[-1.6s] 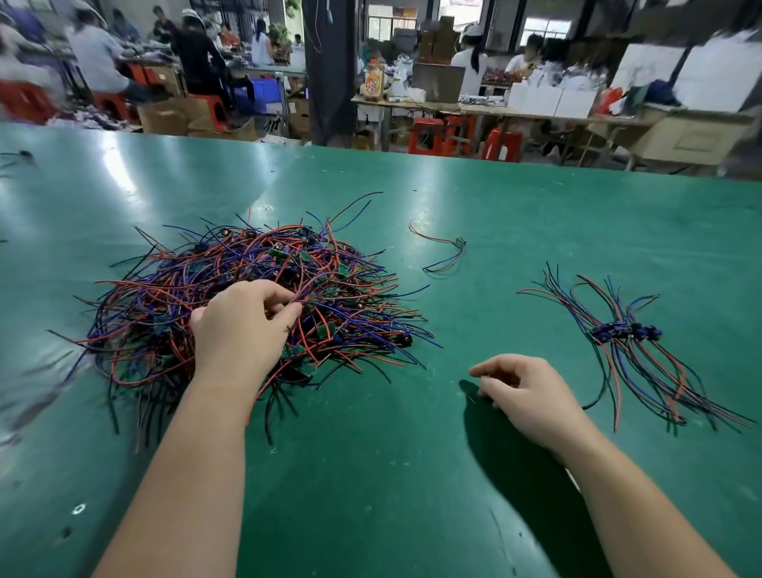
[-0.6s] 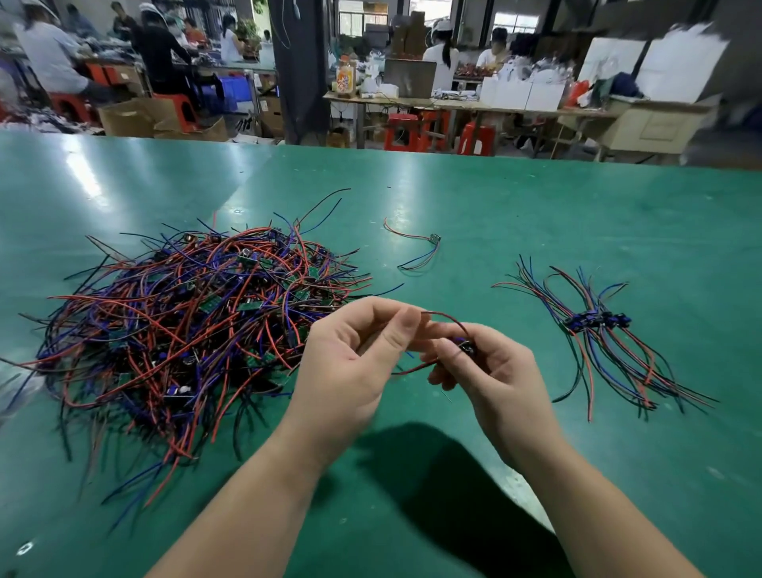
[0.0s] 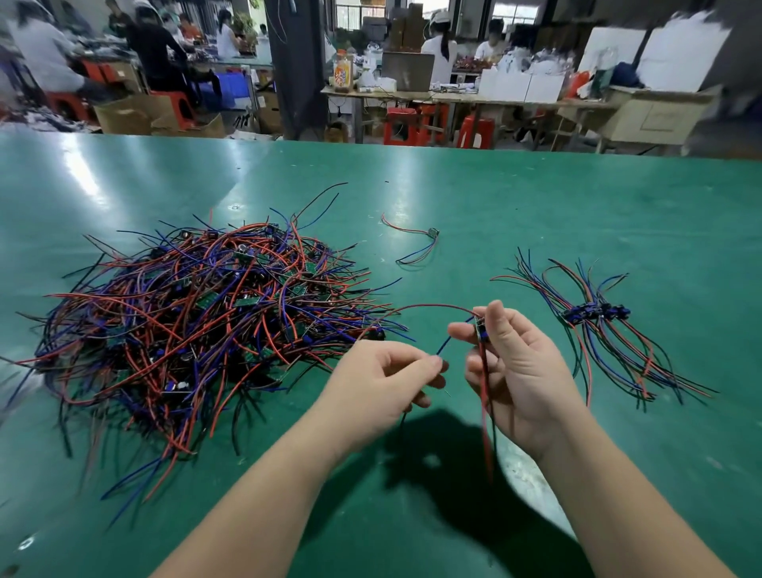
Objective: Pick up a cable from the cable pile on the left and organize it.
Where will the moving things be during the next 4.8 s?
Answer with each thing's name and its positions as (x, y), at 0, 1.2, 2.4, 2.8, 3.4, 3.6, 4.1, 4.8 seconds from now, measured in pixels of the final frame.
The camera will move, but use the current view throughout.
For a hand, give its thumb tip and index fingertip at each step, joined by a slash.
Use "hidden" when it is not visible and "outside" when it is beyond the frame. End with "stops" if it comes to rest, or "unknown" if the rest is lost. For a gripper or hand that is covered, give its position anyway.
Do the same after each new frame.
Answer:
red, blue and black cable with small circuit board: (481, 330) (438, 355) (441, 361) (445, 388) (434, 379) (442, 386) (467, 435) (472, 456)
left hand: (436, 358)/(451, 373) (444, 372)/(435, 360) (441, 372)/(439, 374) (457, 391)/(449, 402) (441, 372)/(445, 384) (447, 377)/(452, 391) (476, 445)/(467, 446) (473, 462)/(505, 441)
right hand: (490, 307)/(475, 319) (436, 348)/(436, 337) (450, 353)/(442, 348) (495, 318)/(492, 315) (539, 310)/(529, 340) (445, 363)/(431, 389) (514, 321)/(521, 324) (491, 326)/(495, 332)

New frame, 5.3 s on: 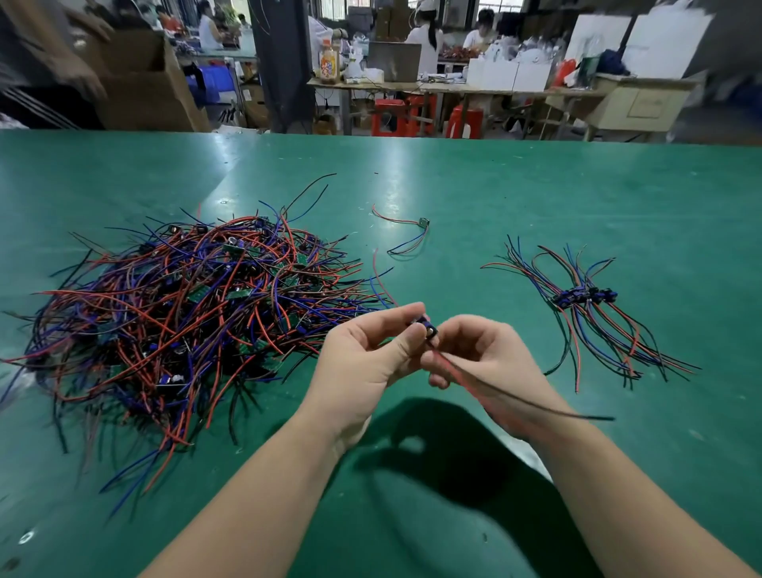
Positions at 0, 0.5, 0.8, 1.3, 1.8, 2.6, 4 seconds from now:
red, blue and black cable with small circuit board: (425, 330) (486, 297) (515, 302) (435, 356) (444, 364) (455, 388) (435, 390)
left hand: (424, 335)/(429, 311) (475, 384)/(462, 314) (392, 290)/(415, 330) (451, 356)/(457, 369) (463, 362)/(465, 378) (463, 381)/(463, 403) (446, 390)/(439, 407)
right hand: (419, 363)/(428, 352) (495, 288)/(497, 285) (515, 289)/(507, 287) (437, 337)/(437, 345) (482, 340)/(470, 360) (477, 322)/(484, 321) (516, 309)/(525, 314)

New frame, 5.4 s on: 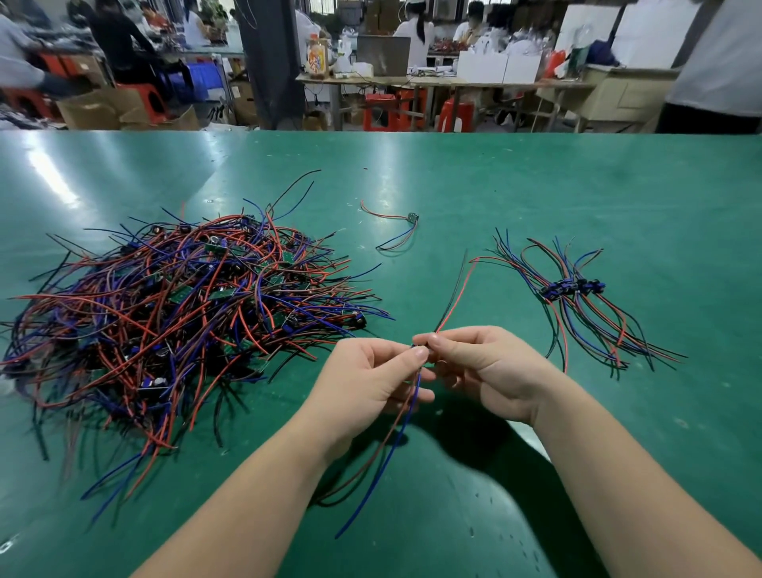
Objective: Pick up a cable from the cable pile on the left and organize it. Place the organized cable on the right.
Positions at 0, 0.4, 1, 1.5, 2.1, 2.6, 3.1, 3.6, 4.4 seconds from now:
red, blue and black cable with small circuit board: (423, 352) (439, 391) (410, 359) (406, 354) (421, 354) (607, 196) (605, 279) (608, 287) (608, 287)
left hand: (426, 351)/(433, 362) (445, 389)/(446, 402) (416, 347)/(422, 366) (405, 341)/(415, 355) (409, 344)/(436, 366) (404, 340)/(430, 357) (408, 341)/(432, 362) (386, 324)/(405, 328) (261, 265)/(253, 266)
right hand: (427, 345)/(411, 348) (470, 309)/(469, 308) (474, 326)/(492, 311) (424, 345)/(419, 356) (416, 364)/(420, 359) (601, 212)/(608, 196) (602, 283)/(608, 280) (632, 288)/(606, 260) (441, 341)/(422, 341)

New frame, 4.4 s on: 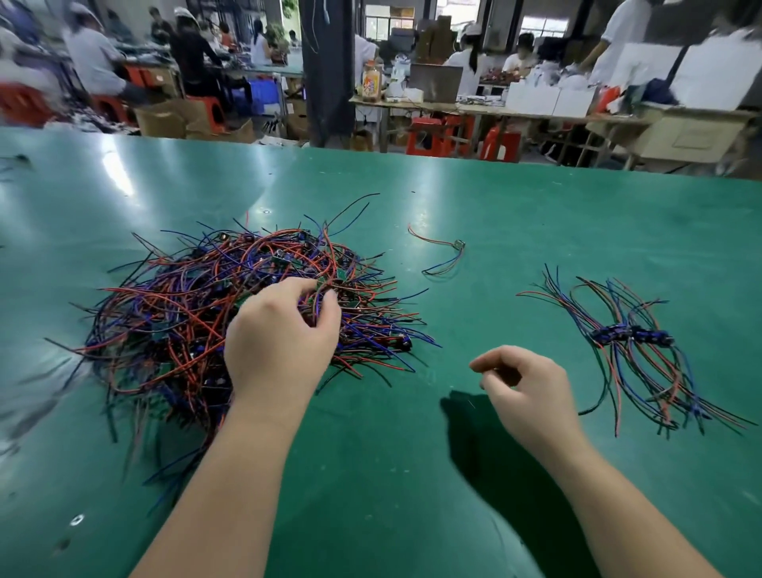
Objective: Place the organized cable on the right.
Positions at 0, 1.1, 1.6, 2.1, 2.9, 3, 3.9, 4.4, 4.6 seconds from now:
red, blue and black cable with small circuit board: (321, 292) (436, 212) (397, 310) (436, 335) (469, 373) (473, 376) (468, 402) (470, 389) (467, 389)
left hand: (327, 284)/(318, 283) (464, 212)/(433, 202) (404, 297)/(395, 315) (437, 321)/(443, 340) (484, 389)/(476, 366) (486, 390)/(480, 369) (471, 405)/(477, 409) (478, 390)/(477, 393) (473, 393)/(472, 393)
right hand: (489, 376)/(470, 373) (431, 430)/(413, 421) (460, 393)/(456, 370) (443, 402)/(437, 335) (482, 352)/(481, 357) (483, 359)/(471, 359) (528, 331)/(546, 346) (564, 316)/(586, 339) (570, 316)/(579, 337)

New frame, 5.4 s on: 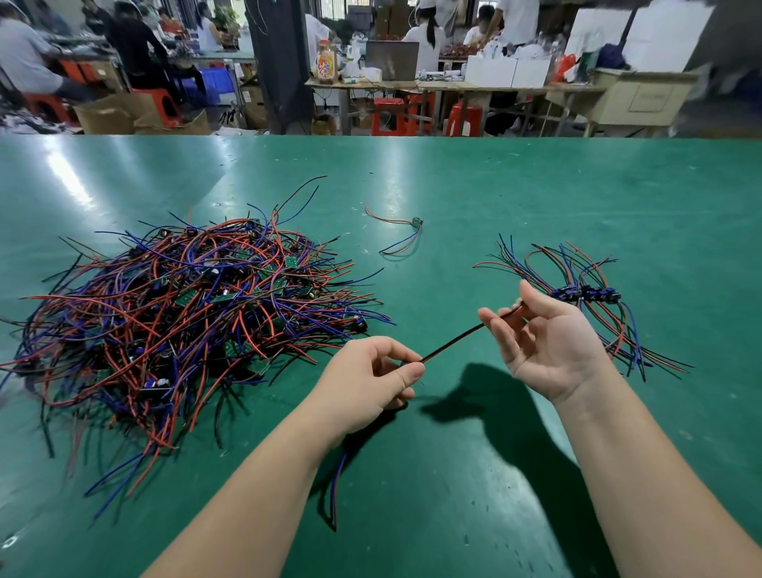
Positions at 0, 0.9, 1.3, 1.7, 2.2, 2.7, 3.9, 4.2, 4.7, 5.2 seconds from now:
red, blue and black cable with small circuit board: (414, 365) (422, 351) (435, 376) (439, 381) (453, 398) (432, 340) (503, 322) (474, 347) (432, 363) (464, 403)
left hand: (421, 367)/(420, 367) (423, 346)/(425, 357) (445, 377)/(439, 382) (453, 385)/(446, 385) (461, 399)/(457, 401) (420, 331)/(421, 336) (303, 285)/(313, 275) (400, 320)/(418, 346) (450, 370)/(453, 379) (475, 415)/(470, 427)
right hand: (514, 279)/(510, 305) (427, 334)/(413, 338) (481, 297)/(485, 301) (504, 292)/(506, 306) (508, 296)/(518, 306) (432, 351)/(440, 331) (508, 311)/(486, 308) (450, 334)/(453, 336) (424, 349)/(426, 352) (491, 311)/(497, 302)

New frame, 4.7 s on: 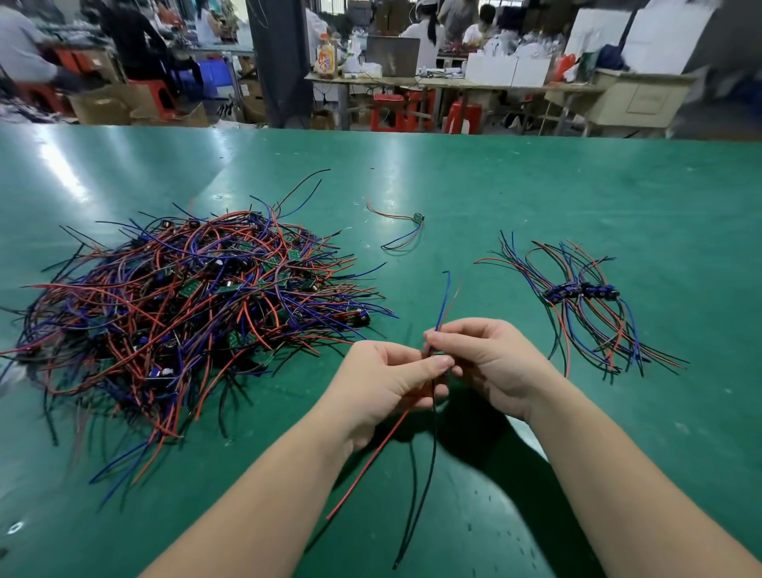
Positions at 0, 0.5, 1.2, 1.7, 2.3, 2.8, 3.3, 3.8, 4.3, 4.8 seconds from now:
red, blue and black cable with small circuit board: (436, 356) (467, 396) (474, 400) (465, 392) (465, 389) (449, 375) (460, 393) (424, 361) (429, 349) (504, 289)
left hand: (454, 362)/(457, 372) (479, 407)/(474, 419) (486, 401)/(480, 416) (480, 394)/(470, 411) (476, 394)/(469, 406) (455, 369)/(458, 387) (469, 395)/(466, 409) (435, 354)/(434, 374) (409, 325)/(451, 356) (420, 337)/(449, 354)
right hand: (428, 342)/(430, 345) (494, 306)/(500, 297) (515, 292)/(514, 297) (507, 300)/(519, 304) (526, 283)/(535, 297) (443, 349)/(422, 361) (503, 305)/(511, 305) (539, 312)/(550, 296) (413, 354)/(428, 348) (496, 289)/(500, 283)

